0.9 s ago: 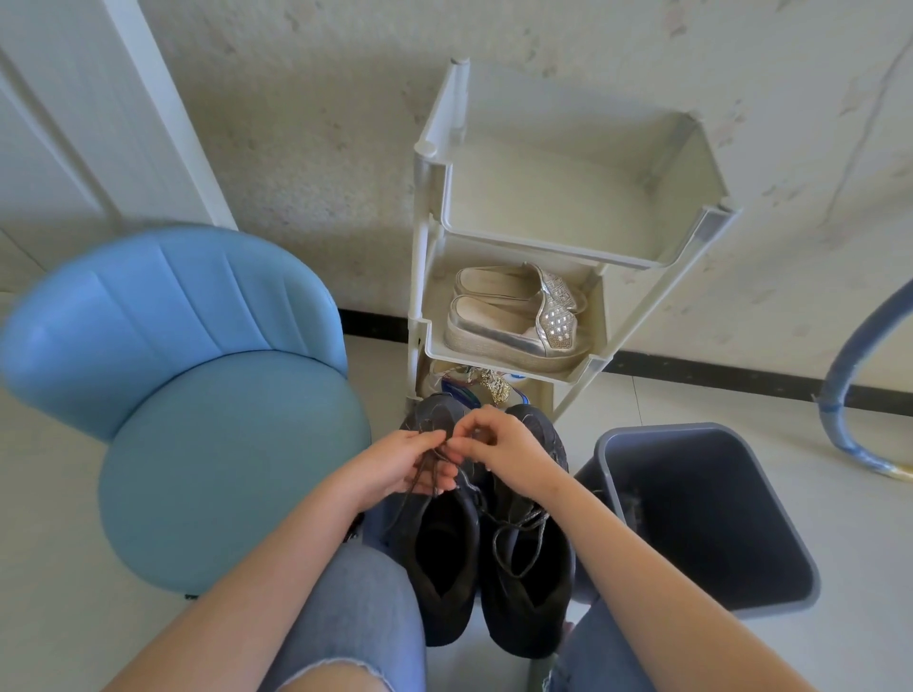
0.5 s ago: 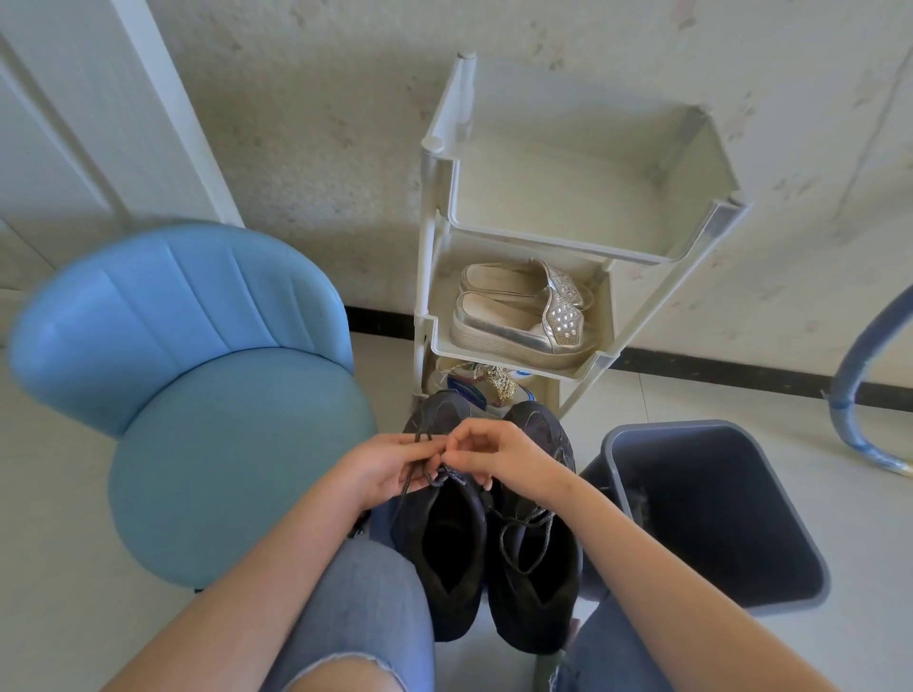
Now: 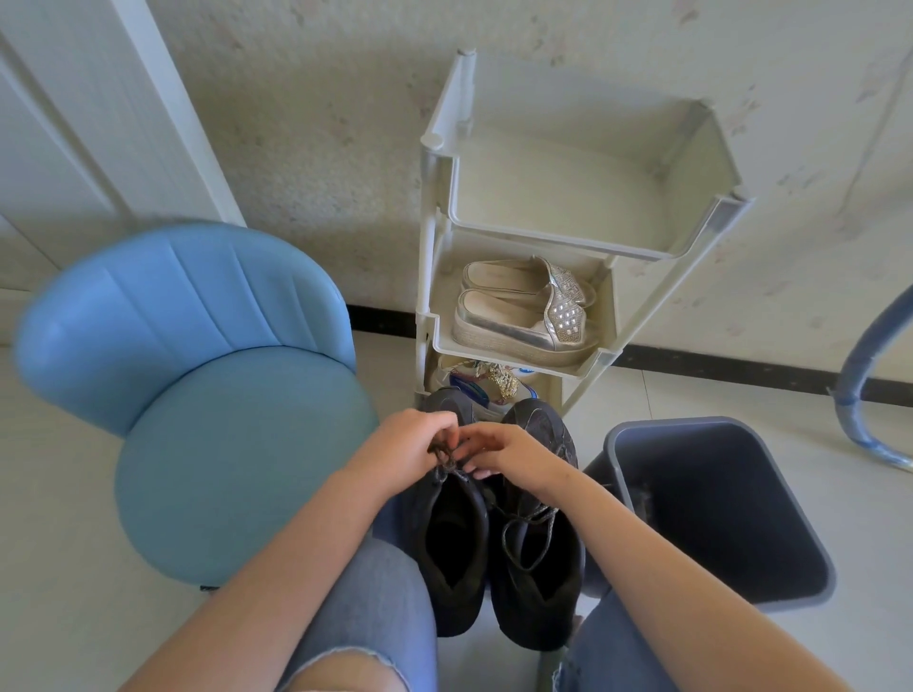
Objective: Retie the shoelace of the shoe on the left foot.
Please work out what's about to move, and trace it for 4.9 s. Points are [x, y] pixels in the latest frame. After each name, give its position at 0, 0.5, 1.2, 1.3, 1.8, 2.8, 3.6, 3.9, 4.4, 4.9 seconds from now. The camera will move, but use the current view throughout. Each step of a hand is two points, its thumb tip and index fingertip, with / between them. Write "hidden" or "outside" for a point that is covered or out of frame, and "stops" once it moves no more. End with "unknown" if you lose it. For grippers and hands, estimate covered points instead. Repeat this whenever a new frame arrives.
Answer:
left hand: [437, 454]/[451, 450] [437, 449]/[448, 450] [403, 462]/[407, 468] [406, 455]/[406, 471] [407, 476]/[402, 483] [431, 495]/[397, 470] [447, 518]/[432, 465] [450, 534]/[435, 477] [454, 550]/[420, 462] [487, 548]/[469, 563]
right hand: [476, 465]/[448, 438] [458, 461]/[444, 447] [494, 467]/[490, 463] [504, 467]/[497, 462] [510, 463]/[502, 460] [480, 468]/[497, 428] [467, 508]/[493, 444] [549, 548]/[595, 478] [543, 562]/[590, 498] [541, 560]/[559, 562]

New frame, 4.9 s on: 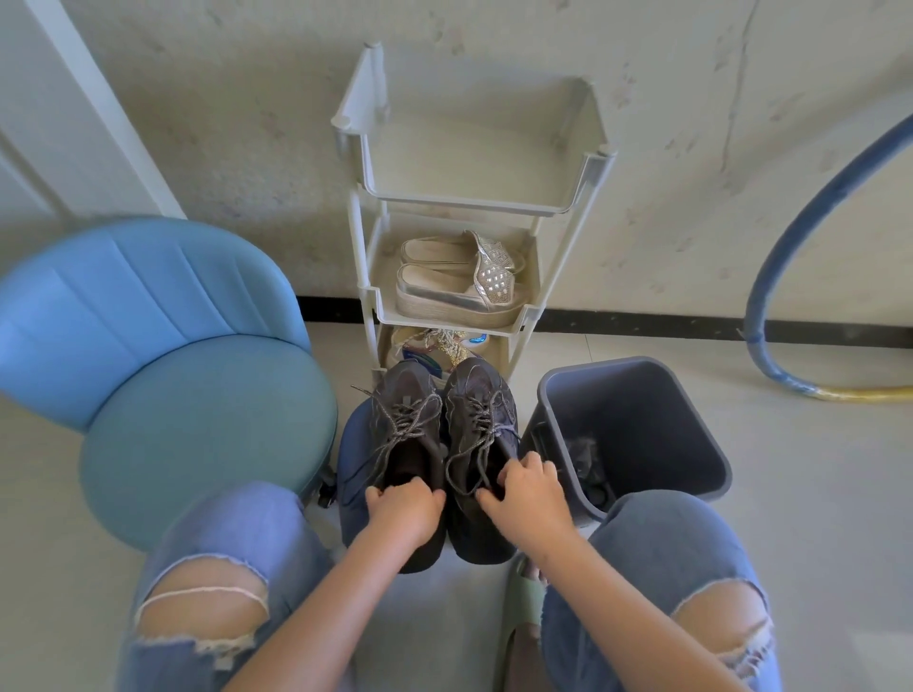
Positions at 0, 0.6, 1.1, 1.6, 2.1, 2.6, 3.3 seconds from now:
dark gray sneaker: [408, 461] [411, 457] [414, 473] [408, 475] [413, 431] [422, 42] [444, 59]
dark gray sneaker: [481, 457] [485, 456] [482, 457] [482, 466] [495, 423] [558, 61] [535, 75]
left hand: [432, 481]/[421, 499] [435, 491]/[416, 426] [411, 452]/[399, 439] [379, 493]/[364, 470] [384, 453]/[384, 434] [371, 97]/[388, 85] [410, 79]/[400, 65]
right hand: [477, 481]/[495, 483] [460, 509]/[452, 449] [485, 454]/[489, 463] [503, 504]/[511, 451] [523, 469]/[525, 410] [585, 154]/[588, 80] [558, 132]/[583, 66]

